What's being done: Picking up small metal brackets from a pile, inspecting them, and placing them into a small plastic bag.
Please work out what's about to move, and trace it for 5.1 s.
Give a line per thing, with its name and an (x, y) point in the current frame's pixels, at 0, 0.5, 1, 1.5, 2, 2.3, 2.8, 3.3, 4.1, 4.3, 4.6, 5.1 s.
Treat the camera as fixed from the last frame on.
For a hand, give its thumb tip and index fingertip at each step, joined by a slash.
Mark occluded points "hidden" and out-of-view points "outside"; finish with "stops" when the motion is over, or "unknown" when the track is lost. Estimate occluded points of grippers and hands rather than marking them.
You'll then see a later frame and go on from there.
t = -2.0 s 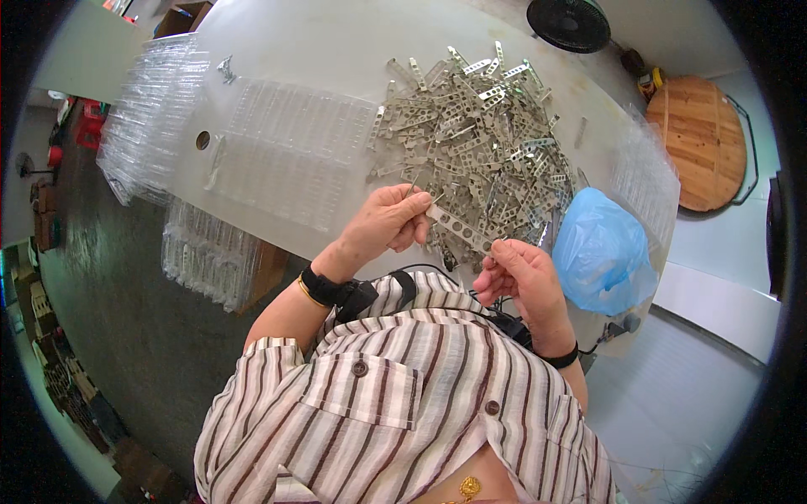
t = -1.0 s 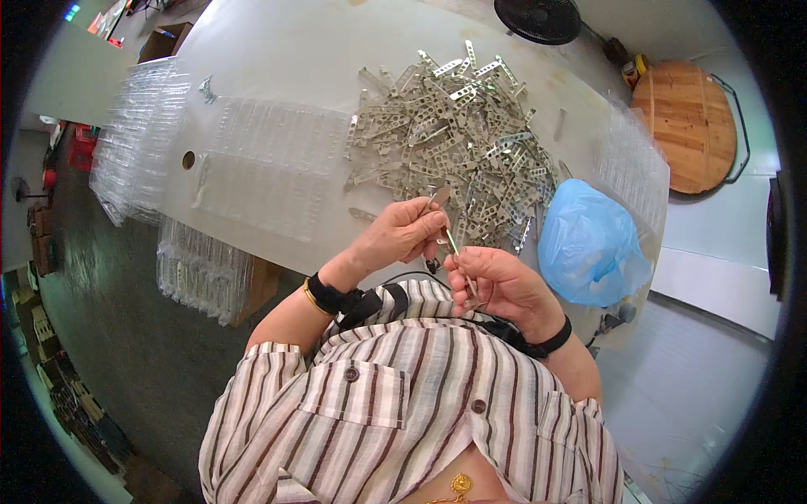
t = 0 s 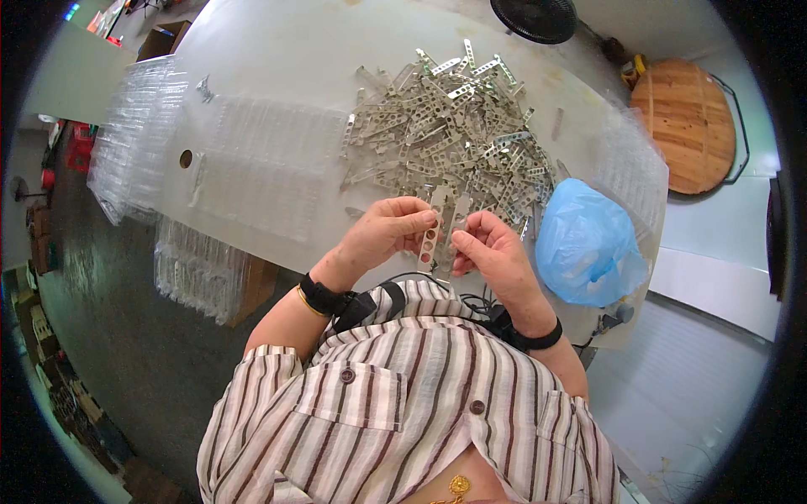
perforated metal bracket: (431, 232) (410, 230) (398, 228) (405, 231) (419, 238) (424, 238) (421, 238) (408, 236) (425, 235) (428, 237) (435, 244) (434, 226)
perforated metal bracket: (454, 234) (425, 235) (412, 232) (419, 233) (433, 239) (438, 241) (435, 241) (422, 239) (428, 235) (435, 245) (444, 247) (458, 230)
left hand: (428, 210)/(438, 218) (410, 214)/(413, 223) (397, 212)/(402, 222) (405, 214)/(410, 224) (419, 221)/(424, 231) (423, 223)/(428, 231) (420, 221)/(426, 231) (407, 218)/(412, 228) (426, 223)/(432, 235) (433, 221)/(437, 231) (443, 224)/(445, 233) (434, 220)/(434, 199)
right hand: (459, 232)/(461, 234) (431, 232)/(432, 234) (416, 229)/(419, 231) (423, 231)/(428, 234) (435, 236)/(439, 240) (440, 238)/(444, 242) (439, 239)/(441, 243) (425, 236)/(427, 239) (439, 228)/(433, 232) (444, 236)/(445, 239) (445, 249)/(453, 248) (458, 231)/(464, 231)

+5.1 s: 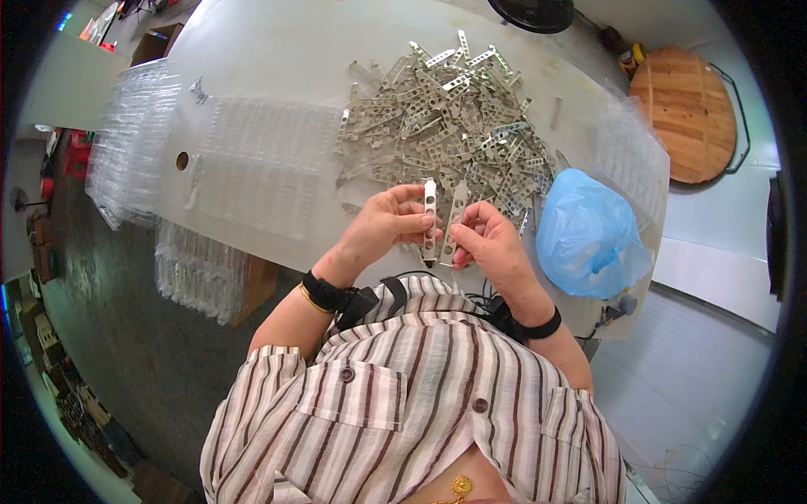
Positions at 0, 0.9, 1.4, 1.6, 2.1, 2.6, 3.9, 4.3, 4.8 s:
perforated metal bracket: (430, 220) (398, 220) (394, 219) (395, 218) (397, 222) (396, 214) (463, 242) (441, 223) (401, 223)
perforated metal bracket: (454, 224) (412, 221) (406, 221) (406, 221) (409, 225) (414, 218) (475, 240) (453, 223) (411, 226)
left hand: (429, 215)/(430, 193) (394, 203)/(401, 212) (389, 204)/(396, 214) (389, 204)/(396, 213) (392, 207)/(399, 217) (391, 200)/(393, 210) (470, 228)/(468, 234) (445, 208)/(441, 214) (406, 206)/(404, 213)
right hand: (455, 226)/(460, 225) (413, 222)/(418, 224) (407, 222)/(412, 225) (407, 222)/(412, 224) (410, 226)/(413, 227) (414, 221)/(420, 224) (476, 233)/(478, 233) (454, 214)/(456, 216) (410, 215)/(415, 217)

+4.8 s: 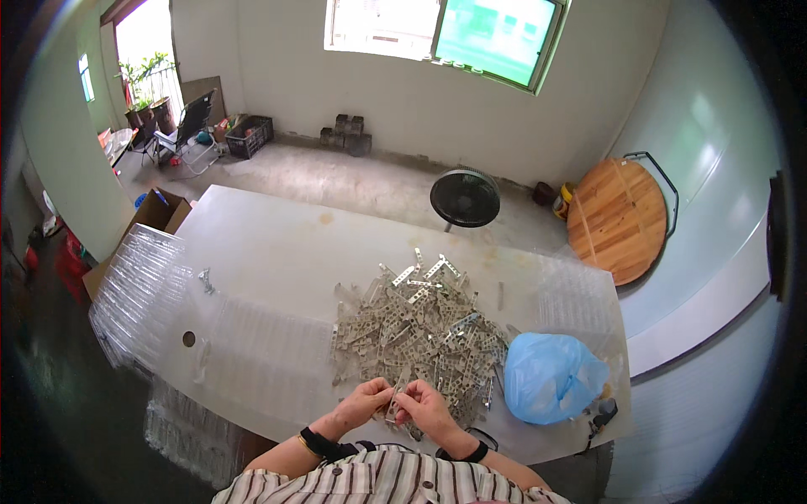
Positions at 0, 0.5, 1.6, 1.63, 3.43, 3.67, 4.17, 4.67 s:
perforated metal bracket: (391, 402) (394, 392) (420, 405) (420, 405) (470, 405) (462, 402) (435, 406) (431, 409)
perforated metal bracket: (400, 402) (415, 385) (425, 406) (425, 406) (475, 408) (466, 405) (439, 407) (432, 410)
left hand: (394, 389)/(392, 395) (400, 384)/(403, 383) (426, 388)/(430, 391) (426, 388)/(429, 391) (459, 412)/(456, 407) (447, 407)/(446, 402) (427, 414)/(424, 410) (433, 414)/(424, 415)
right hand: (398, 395)/(401, 396) (423, 380)/(422, 385) (430, 395)/(436, 399) (430, 395)/(435, 399) (493, 402)/(492, 397) (484, 404)/(483, 399) (445, 410)/(447, 402) (533, 390)/(535, 386)

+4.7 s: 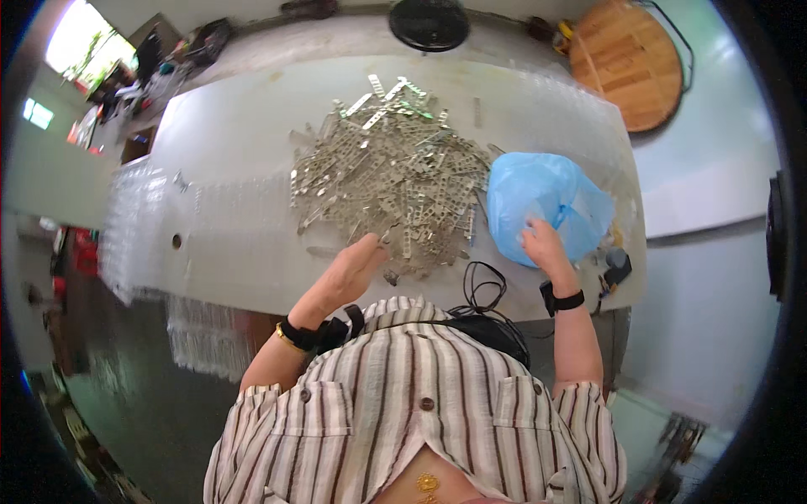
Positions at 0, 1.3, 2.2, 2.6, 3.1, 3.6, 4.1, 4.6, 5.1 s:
perforated metal bracket: (380, 247) (331, 235) (336, 206) (310, 202) (342, 237) (329, 232) (328, 221) (309, 222) (326, 223)
perforated metal bracket: (381, 248) (332, 236) (338, 208) (311, 203) (343, 239) (330, 233) (330, 221) (310, 222) (327, 224)
small clear plastic bag: hidden (533, 189) (376, 225) (367, 230) (391, 183) (389, 188) (396, 191) (384, 194) (387, 207)
left hand: (382, 253)/(373, 255) (334, 226)/(336, 236) (349, 202)/(356, 206) (320, 182)/(325, 186) (352, 227)/(364, 227) (344, 225)/(346, 231) (341, 221)/(350, 224) (320, 217)/(327, 224) (337, 219)/(346, 223)
right hand: (524, 228)/(528, 225) (550, 203)/(547, 201) (390, 263)/(395, 260) (386, 270)/(391, 273) (396, 206)/(396, 209) (409, 186)/(406, 190) (416, 194)/(412, 199) (432, 190)/(424, 194) (421, 203)/(415, 208)

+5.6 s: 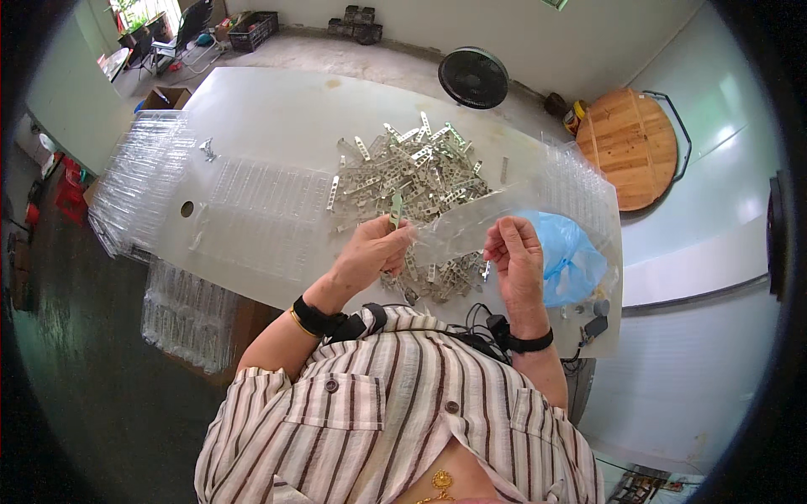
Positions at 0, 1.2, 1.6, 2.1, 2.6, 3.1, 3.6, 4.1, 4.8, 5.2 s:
perforated metal bracket: (395, 226) (400, 232) (394, 222) (386, 222) (388, 222) (374, 207) (365, 206) (372, 189) (401, 232) (404, 238)
perforated metal bracket: (396, 227) (401, 233) (396, 223) (387, 223) (390, 222) (376, 208) (365, 208) (373, 190) (402, 233) (405, 239)
small clear plastic bag: (467, 227) (466, 225) (461, 224) (450, 229) (445, 232) (442, 224) (435, 222) (440, 197) (485, 200) (463, 213)
left hand: (408, 229)/(414, 232) (419, 225)/(426, 232) (413, 225)/(412, 231) (401, 224)/(404, 227) (408, 219)/(402, 227) (391, 211)/(392, 216) (378, 206)/(379, 209) (384, 192)/(386, 194) (399, 225)/(406, 239) (407, 243)/(411, 244)
right hand: (509, 223)/(502, 224) (501, 223)/(497, 230) (496, 223)/(490, 227) (486, 226)/(483, 230) unknown

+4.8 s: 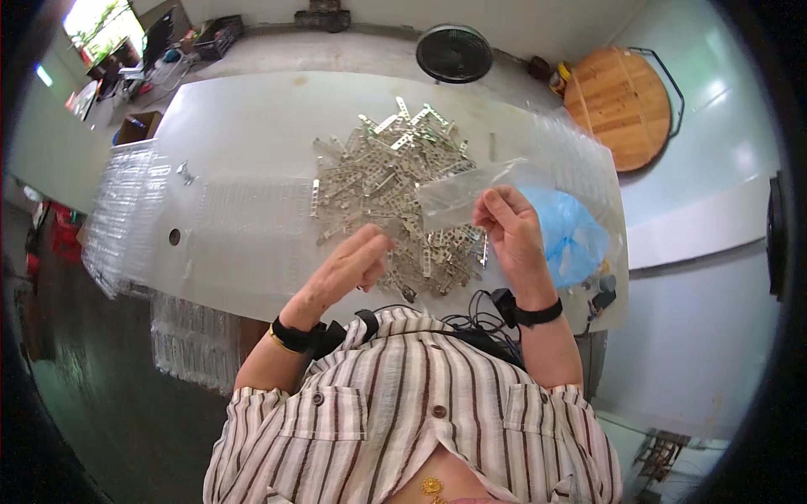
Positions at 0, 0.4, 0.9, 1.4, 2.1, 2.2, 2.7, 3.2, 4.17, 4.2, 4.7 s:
small clear plastic bag: (469, 193) (445, 213) (443, 227) (441, 223) (451, 222) (451, 233) (428, 211) (428, 252) (433, 262) (432, 262) (426, 265)
left hand: (378, 233)/(389, 245) (388, 253)/(395, 250) (388, 251)/(392, 235) (395, 252)/(404, 261) (413, 247)/(411, 232) (417, 249)/(411, 235) (400, 245)/(397, 251) (407, 265)/(408, 252) (415, 277)/(414, 274) (415, 277)/(415, 275) (409, 276)/(412, 283)
right hand: (492, 193)/(486, 196) (469, 211)/(466, 216) (440, 234)/(441, 240) (424, 241)/(422, 243) (412, 253)/(413, 255) (406, 267)/(410, 269) (425, 244)/(427, 238) (409, 280)/(411, 270) (428, 273)/(418, 256) (428, 273)/(418, 255) (454, 275)/(441, 245)

